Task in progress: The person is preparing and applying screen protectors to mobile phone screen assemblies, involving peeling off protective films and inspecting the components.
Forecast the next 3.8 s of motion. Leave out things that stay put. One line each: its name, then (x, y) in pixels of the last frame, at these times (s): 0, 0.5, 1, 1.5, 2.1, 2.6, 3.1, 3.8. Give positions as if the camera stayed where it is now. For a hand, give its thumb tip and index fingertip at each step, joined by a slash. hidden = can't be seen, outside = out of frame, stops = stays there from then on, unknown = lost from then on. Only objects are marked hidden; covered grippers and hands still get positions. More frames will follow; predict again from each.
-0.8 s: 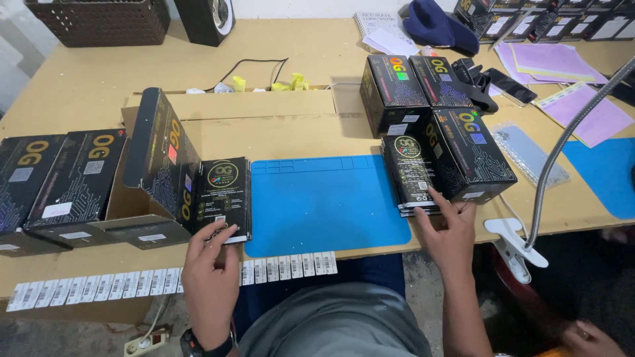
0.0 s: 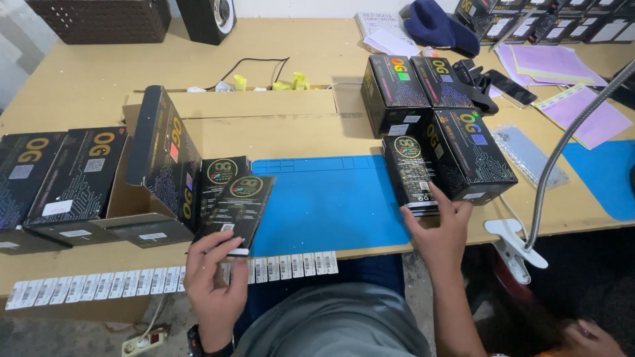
flat black OG screen box: (236, 213) (343, 263) (357, 278) (345, 267) (341, 265) (283, 200) (290, 205) (290, 205)
phone screen assembly with orange flex cable: hidden hidden hidden hidden (412, 258) (436, 225) (412, 250) (335, 236)
left hand: (240, 253)/(240, 240) (292, 288)/(306, 295) (301, 300)/(321, 303) (294, 290)/(314, 298) (290, 284)/(310, 290) (293, 246)/(306, 228) (315, 256)/(317, 228) (318, 288)/(334, 234)
right hand: (405, 211)/(433, 185) (404, 252)/(404, 250) (385, 289)/(384, 249) (409, 256)/(403, 254) (434, 260)/(421, 254) (477, 240)/(461, 225) (456, 251)/(439, 251) (402, 246)/(390, 237)

